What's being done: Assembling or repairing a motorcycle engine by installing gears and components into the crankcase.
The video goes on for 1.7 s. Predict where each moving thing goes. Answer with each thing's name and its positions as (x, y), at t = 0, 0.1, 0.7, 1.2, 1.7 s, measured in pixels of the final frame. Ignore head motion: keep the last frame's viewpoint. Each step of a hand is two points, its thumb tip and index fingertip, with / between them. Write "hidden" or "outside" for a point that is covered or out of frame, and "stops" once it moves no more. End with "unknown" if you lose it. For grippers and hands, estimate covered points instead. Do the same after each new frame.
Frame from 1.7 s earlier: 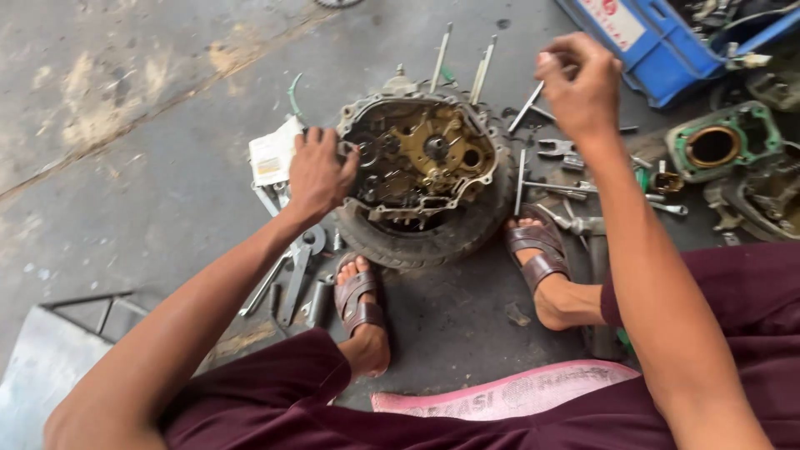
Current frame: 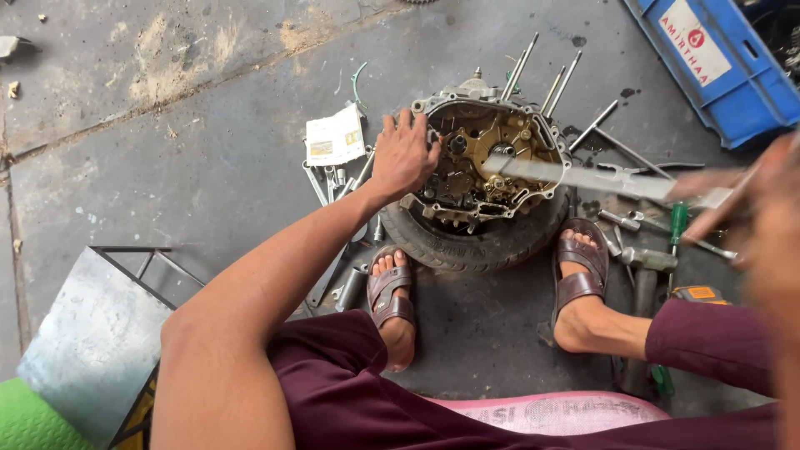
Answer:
long steel T-handle socket wrench: (612, 184) (567, 226) (500, 255) (501, 259) (497, 261)
right hand: (744, 174)/(735, 165) (674, 221)/(663, 233) (552, 278)/(537, 287) (561, 285)/(540, 295) (554, 296)/(536, 306)

